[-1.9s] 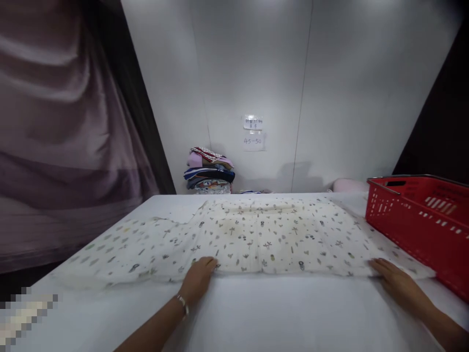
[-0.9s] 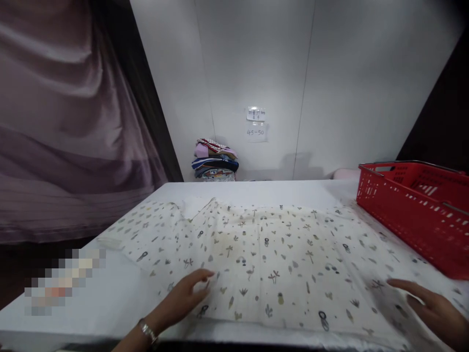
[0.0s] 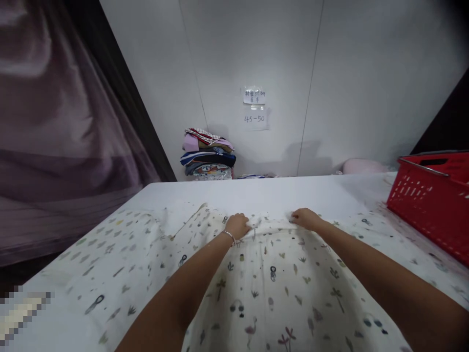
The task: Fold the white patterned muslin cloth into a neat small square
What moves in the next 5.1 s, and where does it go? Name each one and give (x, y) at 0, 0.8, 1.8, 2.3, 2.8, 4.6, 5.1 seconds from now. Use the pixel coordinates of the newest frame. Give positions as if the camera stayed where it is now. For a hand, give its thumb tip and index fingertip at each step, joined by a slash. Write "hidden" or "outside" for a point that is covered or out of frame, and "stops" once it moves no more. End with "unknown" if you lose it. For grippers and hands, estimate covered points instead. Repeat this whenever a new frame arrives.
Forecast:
white patterned muslin cloth: (267, 288) (269, 290) (268, 291) (268, 288) (267, 283) (280, 270) (278, 268)
left hand: (250, 227)/(247, 227) (245, 225)/(246, 225) (246, 218)/(248, 217) (245, 216)/(246, 214) (247, 209)/(247, 211) (270, 239)/(268, 226) (268, 238)/(267, 225)
right hand: (294, 220)/(291, 219) (296, 221)/(295, 224) (293, 217)/(289, 213) (293, 217)/(291, 214) (286, 209)/(287, 210) (425, 244)/(419, 247) (394, 230)/(400, 233)

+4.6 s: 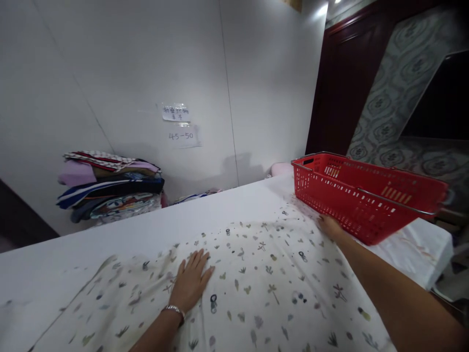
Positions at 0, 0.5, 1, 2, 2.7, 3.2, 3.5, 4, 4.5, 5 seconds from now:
white patterned muslin cloth: (231, 298) (229, 298) (229, 297) outside outside outside outside outside outside outside
left hand: (211, 270)/(209, 254) (209, 270)/(208, 254) (210, 269)/(208, 255) (243, 328)/(233, 345) outside outside outside outside outside outside
right hand: (317, 219)/(317, 222) (303, 215)/(307, 216) (302, 208)/(301, 206) (327, 227)/(329, 231) (281, 295)/(275, 286) (264, 283)/(262, 279) (265, 342)/(252, 329) outside/(253, 351) outside outside

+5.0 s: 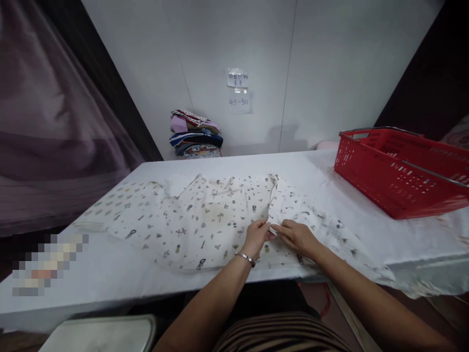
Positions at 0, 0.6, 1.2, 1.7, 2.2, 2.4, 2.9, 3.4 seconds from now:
white patterned muslin cloth: (218, 222) (219, 221) (245, 228) (249, 229) stops
left hand: (273, 223)/(274, 223) (284, 211)/(284, 203) (269, 188)/(272, 177) (262, 194)/(265, 189) (264, 190)/(268, 185) (264, 189)/(266, 179) (265, 187)/(268, 184) (263, 184)/(266, 182)
right hand: (282, 234)/(272, 228) (294, 210)/(286, 207) (377, 179)/(371, 176) (397, 181)/(393, 177) (399, 185)/(393, 181) (399, 190)/(395, 182) (404, 190)/(400, 182) (413, 193)/(407, 187)

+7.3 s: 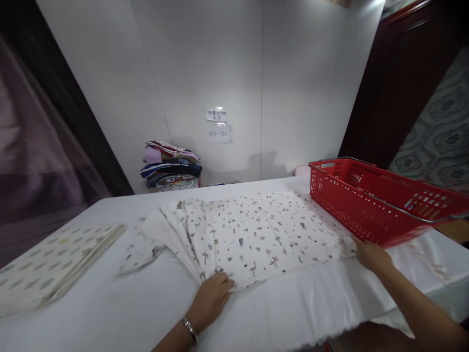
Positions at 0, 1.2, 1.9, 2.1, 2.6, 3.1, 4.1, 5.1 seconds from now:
white patterned muslin cloth: (245, 235) (245, 243) (234, 241) (231, 246) (227, 256) (223, 254) (199, 263) (206, 258)
left hand: (228, 292)/(233, 293) (190, 282)/(190, 278) (158, 256)/(163, 254) (144, 261)/(153, 262) (123, 324)/(140, 305) (132, 285)/(131, 277) (108, 302)/(140, 294) (86, 341)/(96, 329)
right hand: (355, 249)/(345, 238) (238, 289)/(233, 288) (238, 289)/(235, 289) (244, 291)/(240, 288) (255, 304)/(252, 295) (161, 300)/(164, 286) (128, 301)/(133, 294) (128, 280)/(138, 277)

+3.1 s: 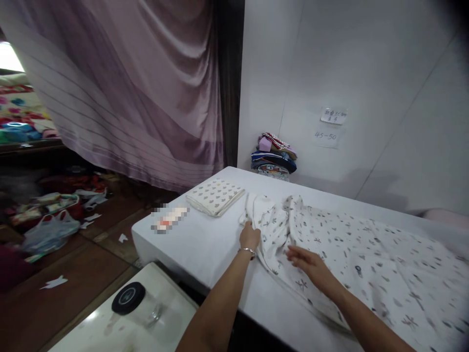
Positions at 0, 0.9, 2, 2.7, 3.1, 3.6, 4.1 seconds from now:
white patterned muslin cloth: (337, 256) (328, 251) (331, 250) (332, 259) (337, 261) (336, 261) (336, 265)
left hand: (256, 230)/(254, 224) (253, 233)/(267, 240) (243, 247)/(247, 244) (260, 274)/(259, 273) (248, 261)/(247, 257) (239, 260)/(250, 260) (229, 254)/(228, 252)
right hand: (292, 257)/(287, 247) (269, 241)/(266, 238) (258, 226)/(265, 228) (260, 257)/(258, 261) (252, 275)/(253, 269) (266, 272)/(269, 277) (265, 286)/(265, 285)

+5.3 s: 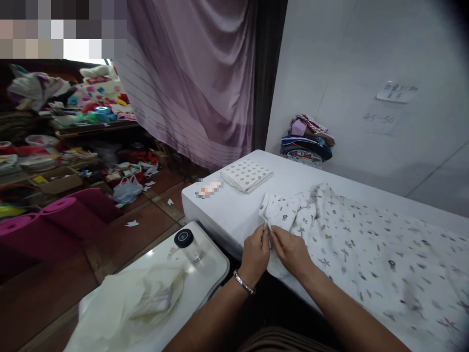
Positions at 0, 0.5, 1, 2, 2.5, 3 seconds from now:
white patterned muslin cloth: (359, 244) (360, 245) (369, 245) (355, 238) (343, 241) (341, 241)
left hand: (269, 233)/(273, 235) (269, 231)/(273, 240) (249, 208)/(253, 215) (223, 163)/(226, 164) unknown
right hand: (274, 235)/(268, 229) (272, 238)/(266, 227) (272, 246)/(267, 224) (322, 278)/(309, 265) (281, 253)/(279, 254) (280, 252)/(276, 256)

